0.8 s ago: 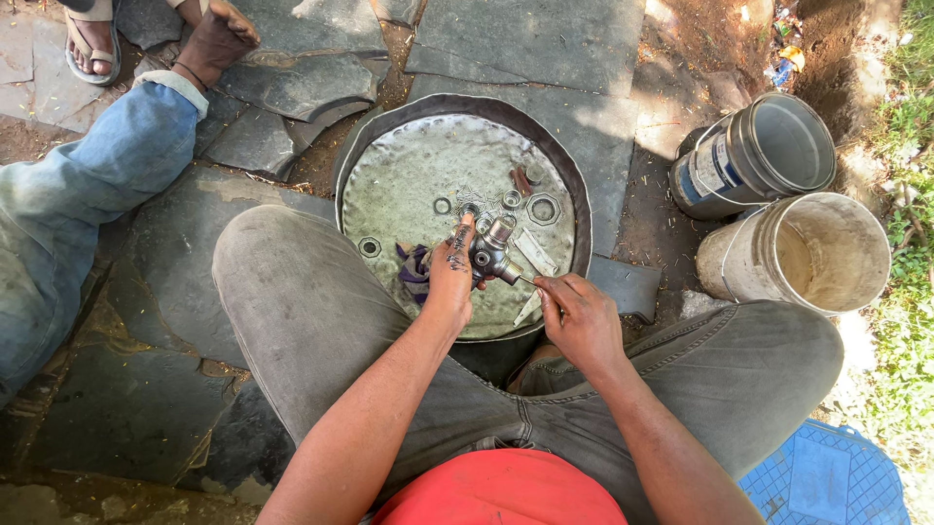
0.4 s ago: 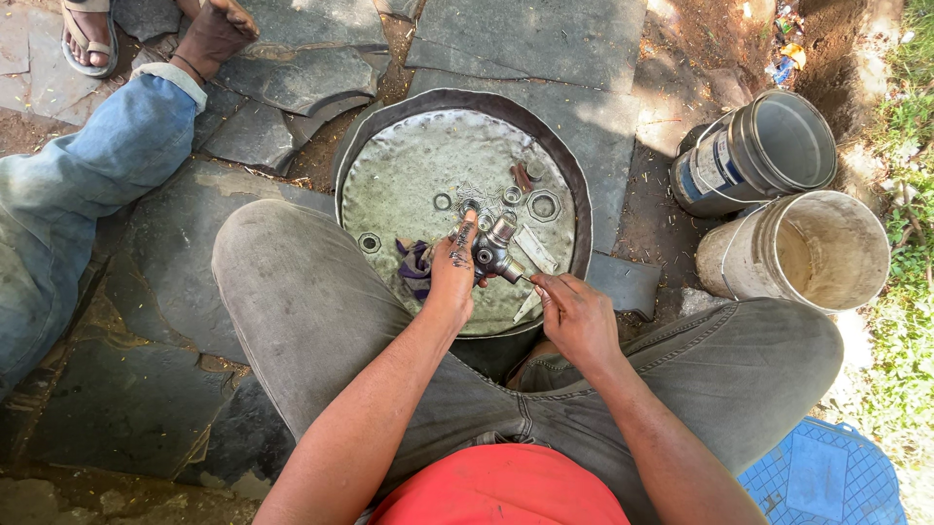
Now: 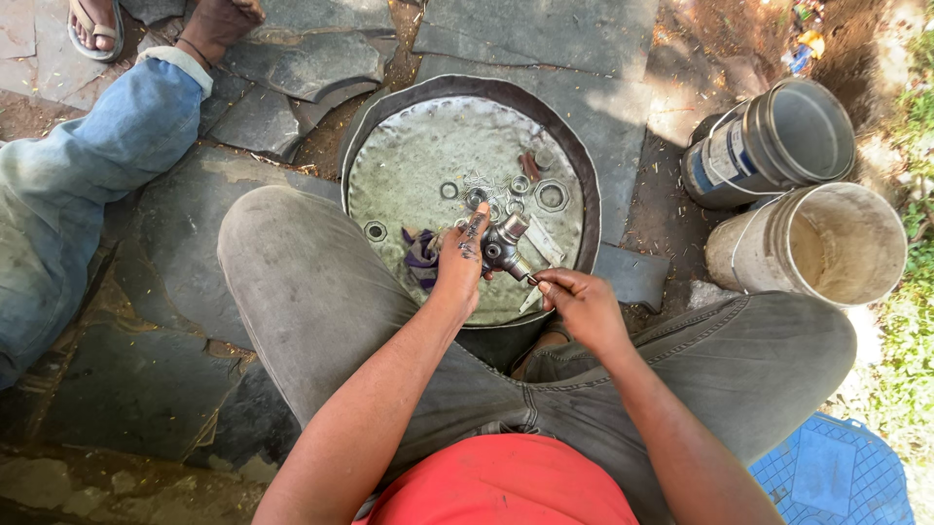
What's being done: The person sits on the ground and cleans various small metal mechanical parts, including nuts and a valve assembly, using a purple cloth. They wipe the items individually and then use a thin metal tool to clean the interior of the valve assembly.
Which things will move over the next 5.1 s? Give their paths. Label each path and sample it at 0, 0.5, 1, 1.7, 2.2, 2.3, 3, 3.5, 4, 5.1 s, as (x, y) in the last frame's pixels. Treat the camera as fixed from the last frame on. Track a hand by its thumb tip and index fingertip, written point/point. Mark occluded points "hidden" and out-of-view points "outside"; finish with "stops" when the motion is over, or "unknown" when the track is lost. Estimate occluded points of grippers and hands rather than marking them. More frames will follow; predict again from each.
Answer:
cross-shaped metal valve assembly: (498, 248) (495, 253) (481, 234) (490, 241) (509, 254) (510, 254) (502, 248) (510, 253) (507, 255) (514, 261)
thin metal tool: (536, 281) (528, 302) (526, 295) (529, 277) (494, 272) (489, 276) (498, 276) (490, 280) (496, 283) (486, 286)
left hand: (481, 210)/(486, 230) (489, 209)/(491, 231) (465, 192)/(476, 212) (477, 204)/(479, 219) (497, 228)/(497, 232) (500, 230)/(500, 232) (485, 216)/(489, 225) (497, 223)/(498, 230) (491, 223)/(495, 232) (503, 231)/(503, 236)
right hand: (543, 286)/(534, 279) (533, 297)/(517, 299) (540, 296)/(523, 303) (543, 288)/(530, 281) (514, 290)/(504, 273) (507, 294)/(499, 275) (525, 291)/(521, 279) (511, 293)/(512, 281) (520, 297)/(518, 286) (513, 294)/(515, 287)

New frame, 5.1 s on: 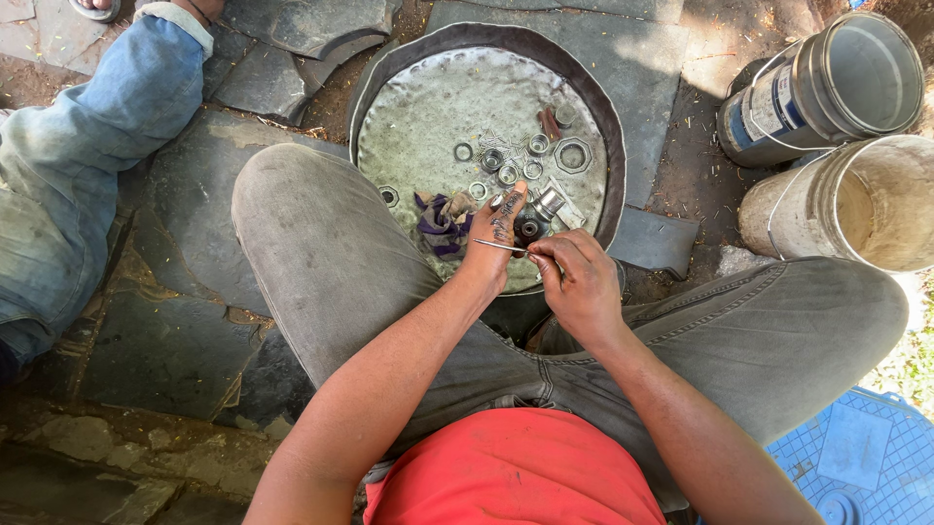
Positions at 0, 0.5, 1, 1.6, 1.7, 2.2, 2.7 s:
cross-shaped metal valve assembly: (534, 222) (526, 213) (507, 201) (505, 201) (505, 201) (514, 202) (521, 213)
thin metal tool: (505, 248) (514, 248) (589, 219) (575, 233) (574, 232) (564, 231) (553, 248)
left hand: (523, 190)/(523, 196) (509, 179)/(501, 186) (482, 163)/(501, 185) (478, 165)/(501, 185) (480, 164)/(502, 186) (490, 164)/(506, 189) (504, 175)/(508, 191)
right hand: (534, 256)/(537, 249) (545, 261)/(547, 255) (618, 233)/(618, 225) (609, 249)/(602, 239) (609, 249)/(601, 238) (585, 248)/(574, 232) (564, 253)/(558, 244)

